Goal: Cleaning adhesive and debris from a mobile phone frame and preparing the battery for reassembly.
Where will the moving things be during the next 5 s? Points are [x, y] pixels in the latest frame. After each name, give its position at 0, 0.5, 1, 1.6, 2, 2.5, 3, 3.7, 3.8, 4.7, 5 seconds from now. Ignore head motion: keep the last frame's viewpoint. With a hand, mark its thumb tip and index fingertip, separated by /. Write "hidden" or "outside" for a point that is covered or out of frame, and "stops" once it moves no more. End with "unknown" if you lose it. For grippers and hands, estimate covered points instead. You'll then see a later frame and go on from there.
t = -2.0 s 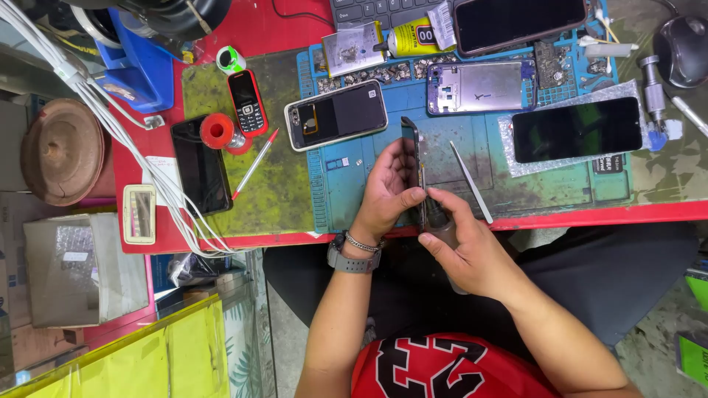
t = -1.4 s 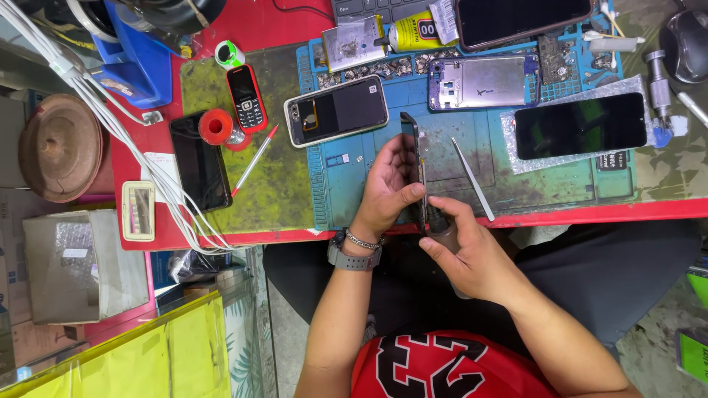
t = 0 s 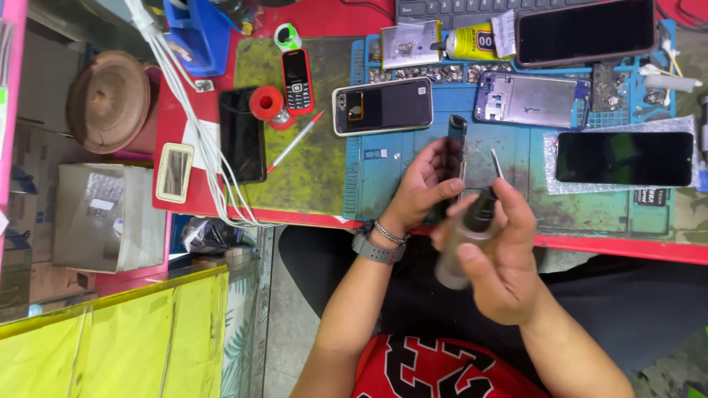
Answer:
opened smartphone frame: [457, 166] [457, 171] [455, 171] [452, 171] [467, 176] [465, 174] stops
clear bottle with black nozzle: [467, 240] [291, 160] [301, 167] stops
flat metal pry tool: [498, 168] [498, 168] [498, 168] [508, 182] [594, 229] [552, 234] [553, 235] [552, 232] [564, 228] [547, 227] [542, 231]
left hand: [464, 182]/[455, 138] [457, 189]/[449, 140] [459, 198]/[442, 142] [454, 191]/[441, 138] [471, 196]/[459, 145] [478, 198]/[457, 138] [480, 194]/[456, 145] [476, 180]/[451, 141] [477, 182]/[452, 142] stops
right hand: [463, 248]/[499, 178] [285, 178]/[279, 144] [411, 265]/[410, 257] [508, 197]/[517, 200] [549, 226]/[567, 222] [516, 217]/[516, 224] [521, 208]/[515, 213] [523, 202]/[513, 208] [524, 202]/[517, 208] [513, 202]/[508, 208] [512, 201]/[506, 208]

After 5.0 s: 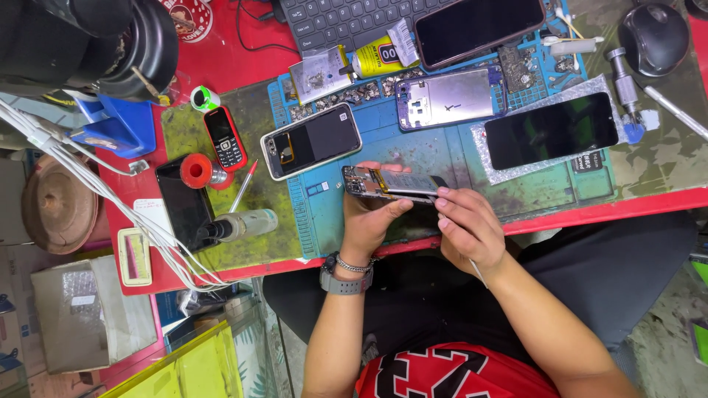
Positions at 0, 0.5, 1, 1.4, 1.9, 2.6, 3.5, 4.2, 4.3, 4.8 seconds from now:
flat metal pry tool: [464, 245] [482, 231] [478, 230] [456, 250] [446, 253] [441, 256] [450, 242] stops
right hand: [441, 213]/[436, 222] [438, 210]/[440, 219] [431, 208]/[435, 218] [430, 217]/[425, 224] [427, 214]/[420, 224] [418, 219]/[411, 229] [424, 210]/[419, 219] [421, 208]/[415, 217] [423, 208]/[415, 216] [418, 212]/[410, 222]

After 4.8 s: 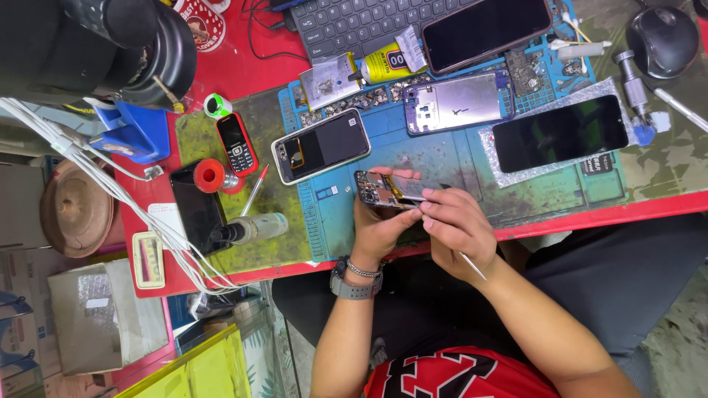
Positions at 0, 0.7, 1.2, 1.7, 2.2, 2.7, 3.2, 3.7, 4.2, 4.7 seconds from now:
flat metal pry tool: [456, 248] [458, 236] [447, 239] [466, 231] [454, 247] [471, 229] [461, 249] [496, 222] [478, 245] [477, 247]
right hand: [428, 216]/[420, 226] [422, 208]/[420, 219] [422, 211]/[417, 220] [433, 206]/[429, 214] [428, 211]/[422, 218] [440, 206]/[437, 212] [439, 212]/[432, 219] [457, 205]/[458, 213] [459, 215]/[447, 220] [457, 215]/[447, 220]

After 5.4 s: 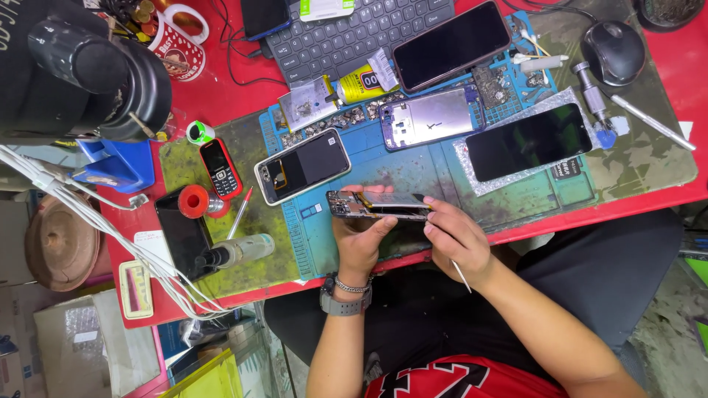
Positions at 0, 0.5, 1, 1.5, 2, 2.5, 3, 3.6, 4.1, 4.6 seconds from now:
flat metal pry tool: [448, 255] [448, 254] [449, 254] [456, 238] [442, 249] [443, 235] [429, 244] [425, 245] [437, 233] [423, 242]
right hand: [433, 225]/[421, 230] [431, 223]/[420, 229] [431, 224]/[420, 228] [429, 216]/[423, 223] [423, 224]/[413, 229] [415, 219]/[414, 228] [410, 226]/[406, 234] [410, 225]/[404, 231] [409, 217]/[409, 222] [405, 227]/[402, 233]

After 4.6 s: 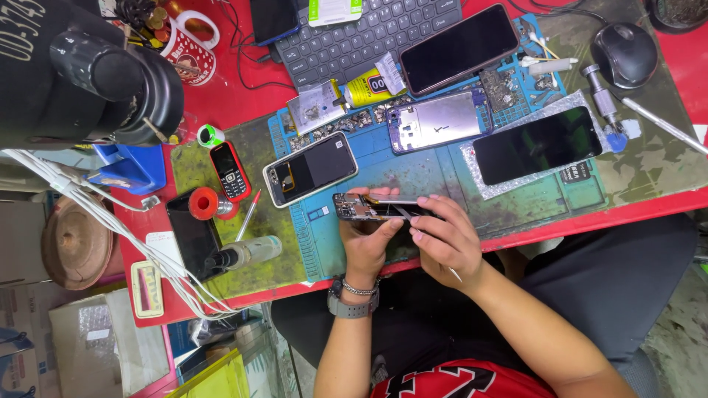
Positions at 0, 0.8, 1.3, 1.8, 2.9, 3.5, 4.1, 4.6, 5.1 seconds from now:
opened smartphone frame: [383, 210] [383, 209] [379, 222] [392, 231] [398, 233] [403, 242] [391, 245] [401, 220] [379, 248]
silver phone battery with yellow edge: [394, 199] [394, 198] [393, 220] [408, 237] [412, 233] [422, 234] [505, 219] [498, 241] [494, 243]
flat metal pry tool: [430, 245] [427, 244] [627, 173] [641, 159] stops
left hand: [404, 217]/[370, 190] [400, 217]/[366, 191] [382, 234]/[366, 178] [400, 261]/[387, 184] [425, 263]/[399, 196] [423, 274]/[412, 206] [393, 270]/[402, 202] [383, 208]/[406, 208] [366, 247]/[371, 235]
right hand: [412, 230]/[409, 236] [411, 230]/[406, 236] [612, 180]/[622, 161] [450, 254]/[453, 227] [427, 247]/[402, 216] [442, 257]/[417, 226] [513, 230]/[487, 210] [500, 246]/[487, 224] [471, 246]/[483, 220]

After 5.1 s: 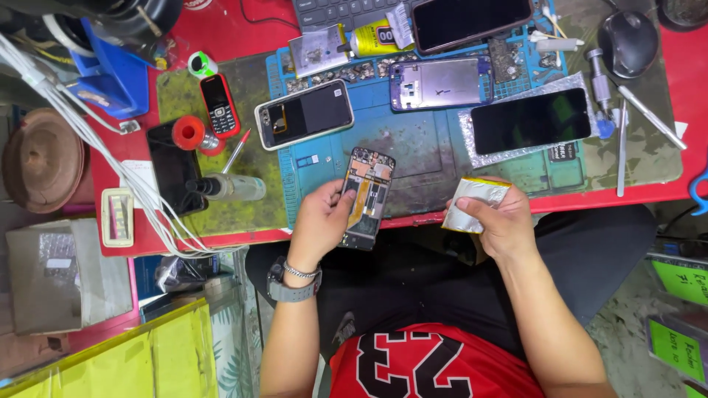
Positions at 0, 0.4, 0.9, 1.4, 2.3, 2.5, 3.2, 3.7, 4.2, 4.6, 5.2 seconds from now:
opened smartphone frame: [364, 199] [331, 253] [295, 208] [303, 206] [368, 209] [400, 204] [396, 208] [320, 109] [303, 104] stops
silver phone battery with yellow edge: [475, 206] [444, 191] [399, 172] stops
clear bottle with black nozzle: [233, 188] [233, 188] [233, 188] [233, 188] [233, 188] [233, 188] [233, 188] [233, 188] [256, 208] [394, 204] hidden
left hand: [352, 196]/[358, 187] [306, 245]/[315, 235] [271, 216]/[275, 198] [283, 219]/[276, 205] [338, 223]/[333, 205] [300, 170]/[300, 163] [307, 167]/[309, 161] [258, 199]/[199, 206] [272, 212]/[232, 197] [367, 221]/[351, 203] [390, 168]/[366, 173]
right hand: [452, 207]/[467, 184] [431, 199]/[449, 157] [408, 177]/[422, 153] [387, 134]/[398, 181] [391, 247]/[382, 236] [419, 242]/[410, 230] [416, 247]/[408, 233] [346, 136]/[337, 118] [351, 165]/[349, 137] [425, 213]/[411, 183] [394, 154]/[412, 107]

